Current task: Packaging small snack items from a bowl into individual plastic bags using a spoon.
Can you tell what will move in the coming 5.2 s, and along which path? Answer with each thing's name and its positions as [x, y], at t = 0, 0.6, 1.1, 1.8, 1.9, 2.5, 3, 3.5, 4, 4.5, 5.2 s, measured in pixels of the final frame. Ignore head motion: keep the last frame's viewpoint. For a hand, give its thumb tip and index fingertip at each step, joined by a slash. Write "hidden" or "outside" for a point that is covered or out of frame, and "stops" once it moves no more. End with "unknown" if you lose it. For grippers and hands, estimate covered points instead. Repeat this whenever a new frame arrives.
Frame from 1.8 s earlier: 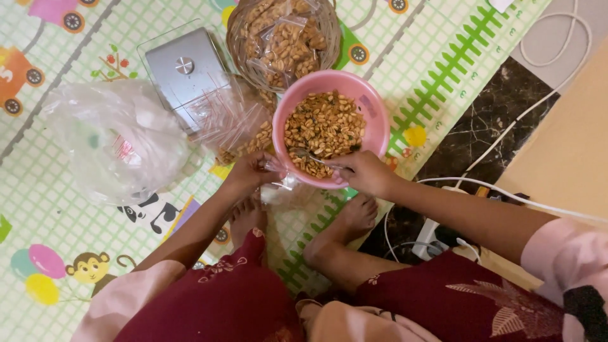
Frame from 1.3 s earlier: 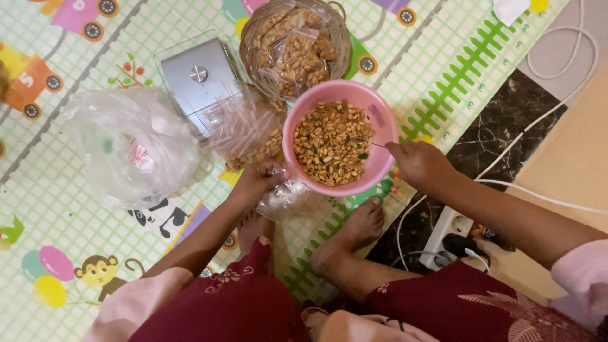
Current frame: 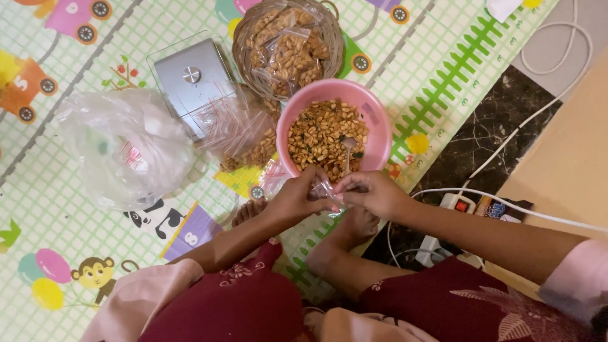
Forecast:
metal spoon: [349, 156] [349, 156] [349, 156] [349, 156] [349, 156] [349, 156] [349, 156] [349, 156] [350, 161] [356, 141] [328, 132]
left hand: [337, 207]/[324, 181] [342, 213]/[331, 170] [340, 211]/[331, 171] [344, 212]/[341, 179] [343, 212]/[340, 180] [339, 214]/[331, 186] [339, 213]/[330, 180] [338, 210]/[327, 181] [330, 204]/[319, 185] [330, 206]/[316, 192] [331, 208]/[316, 190]
right hand: [343, 198]/[339, 191] [343, 191]/[342, 194] [345, 181]/[341, 173] [342, 189]/[341, 177] [342, 190]/[340, 180] [346, 196]/[344, 189] [344, 209]/[336, 210] [335, 201]/[325, 193] [359, 168]/[346, 169] [356, 147]/[357, 142] [343, 129]/[334, 129]

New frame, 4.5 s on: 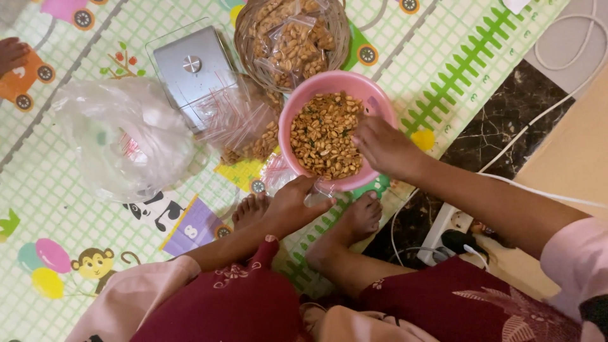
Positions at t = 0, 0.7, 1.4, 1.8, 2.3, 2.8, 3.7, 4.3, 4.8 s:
metal spoon: [359, 136] [331, 126] [329, 127] [320, 126] [326, 139] [328, 138] [344, 131] [319, 142] [369, 110]
small clear zip bag: [323, 194] [321, 193] [321, 193] [321, 194] [322, 194] [322, 194] [303, 180] [296, 173] [299, 175]
left hand: [332, 202]/[317, 188] [333, 204]/[318, 185] [331, 203]/[317, 184] [331, 204]/[316, 184] [333, 204]/[320, 184] [332, 204]/[319, 183] [314, 185]/[301, 171] [309, 175]/[293, 151] [310, 180]/[294, 158]
right hand: [359, 142]/[361, 137] [347, 124]/[337, 123] [344, 125]/[335, 120] [331, 130]/[321, 123] [345, 125]/[334, 131] [348, 123]/[338, 130] [365, 108]/[358, 119] [333, 126]/[332, 129] [381, 98]/[376, 104]

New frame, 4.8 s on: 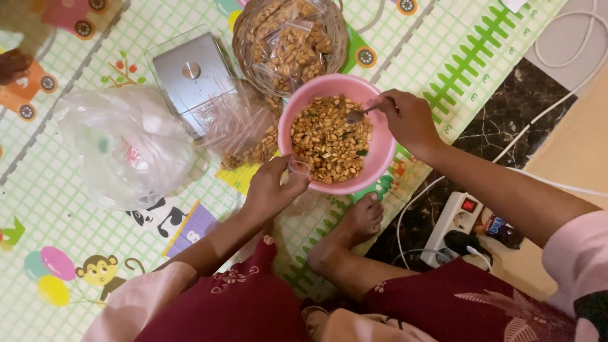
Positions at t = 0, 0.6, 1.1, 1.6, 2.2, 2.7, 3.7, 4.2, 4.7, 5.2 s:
metal spoon: [369, 110] [361, 115] [351, 115] [349, 119] [353, 116] [345, 120] [344, 128] [339, 149] [330, 159] [336, 177]
left hand: [310, 182]/[294, 159] [312, 182]/[295, 160] [312, 183]/[295, 160] [314, 184]/[296, 161] [311, 180]/[293, 159] [310, 173]/[290, 153] [311, 172]/[291, 155] [309, 168]/[289, 151] stops
right hand: [381, 98]/[376, 104] [379, 106]/[375, 108] [367, 110]/[365, 110] [367, 113]/[359, 115] [374, 105]/[367, 109] [374, 98]/[363, 106] [368, 107]/[357, 118] [357, 144]/[351, 146] [346, 171]/[336, 162] [352, 195]/[344, 181]

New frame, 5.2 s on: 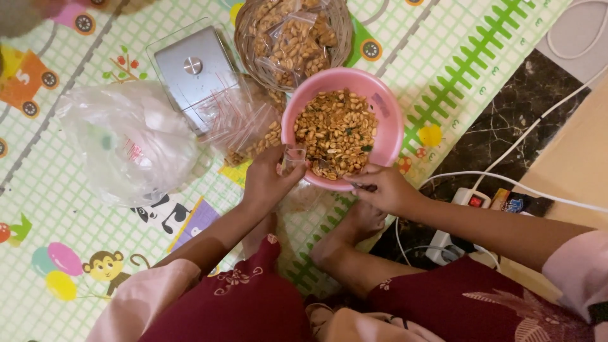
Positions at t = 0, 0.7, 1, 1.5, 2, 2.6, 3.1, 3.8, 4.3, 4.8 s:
metal spoon: [340, 175] [339, 171] [346, 168] [348, 139] [325, 160] [365, 145] [382, 144] [355, 140] [371, 147] [370, 151]
small clear zip bag: [295, 166] [296, 167] [297, 167] [298, 170] [301, 176] [291, 159] [299, 148] [273, 126] [263, 127] [264, 133]
left hand: [310, 165]/[291, 151] [310, 168]/[293, 151] [311, 168]/[293, 151] [311, 172]/[292, 152] [317, 176]/[298, 152] [296, 152]/[286, 145] [302, 164]/[296, 139] [278, 123]/[271, 115] [246, 121]/[249, 118] [266, 137]/[271, 144]
right hand: [356, 193]/[348, 179] [360, 183]/[353, 172] [366, 170]/[358, 162] [380, 140]/[372, 132] [353, 171]/[343, 163] [384, 141]/[378, 129] [407, 142]/[400, 135] [377, 140]/[367, 141] [403, 157]/[390, 150] [401, 163]/[387, 155]

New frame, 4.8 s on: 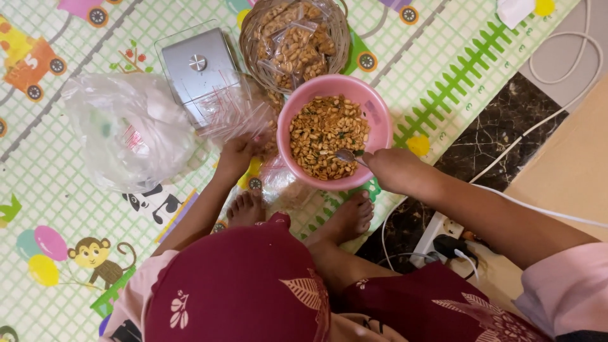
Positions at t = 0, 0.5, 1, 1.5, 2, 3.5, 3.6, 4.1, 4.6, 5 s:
small clear zip bag: [257, 136] [240, 139] [245, 142] stops
small clear zip bag: hidden hidden hidden [274, 174] [282, 174] [312, 183] [314, 186] [325, 175] [340, 166] [329, 179]
left hand: [258, 139]/[263, 147] [226, 147]/[224, 141] [269, 184]/[270, 165] [264, 172]/[262, 164] [273, 179]/[270, 181] [321, 181]/[316, 159] [327, 186]/[324, 163] [331, 180]/[326, 154] [331, 179]/[330, 185] [324, 178]/[327, 182]
right hand: [385, 173]/[373, 165] [388, 173]/[374, 160] [388, 175]/[376, 161] [389, 174]/[376, 161] [388, 175]/[377, 162] [336, 176]/[329, 168] [337, 178]/[325, 165] [342, 180]/[337, 165] [337, 185]/[335, 176] [337, 185]/[334, 175]

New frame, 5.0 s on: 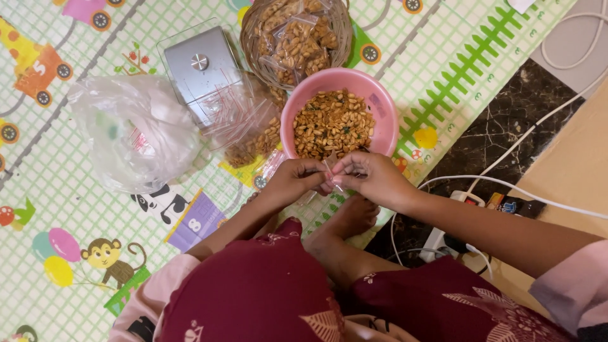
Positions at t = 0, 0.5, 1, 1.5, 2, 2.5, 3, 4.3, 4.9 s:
small clear zip bag: [331, 176] [333, 177] [276, 187] [245, 180] [224, 187] [231, 179] [277, 164] [302, 148] [310, 138]
left hand: [325, 175]/[329, 179] [321, 195]/[321, 197] [260, 199]/[268, 197] [230, 195]/[239, 194] [213, 197]/[217, 199] [221, 189]/[229, 189] [269, 181]/[260, 176] [297, 147]/[299, 145] [303, 150]/[294, 155]
right hand: [339, 182]/[336, 172] [344, 208]/[341, 192] [368, 249]/[364, 230] [363, 226]/[355, 193] outside [585, 266]/outside [358, 157]/[367, 153] [309, 154]/[307, 147] [311, 155]/[307, 160]

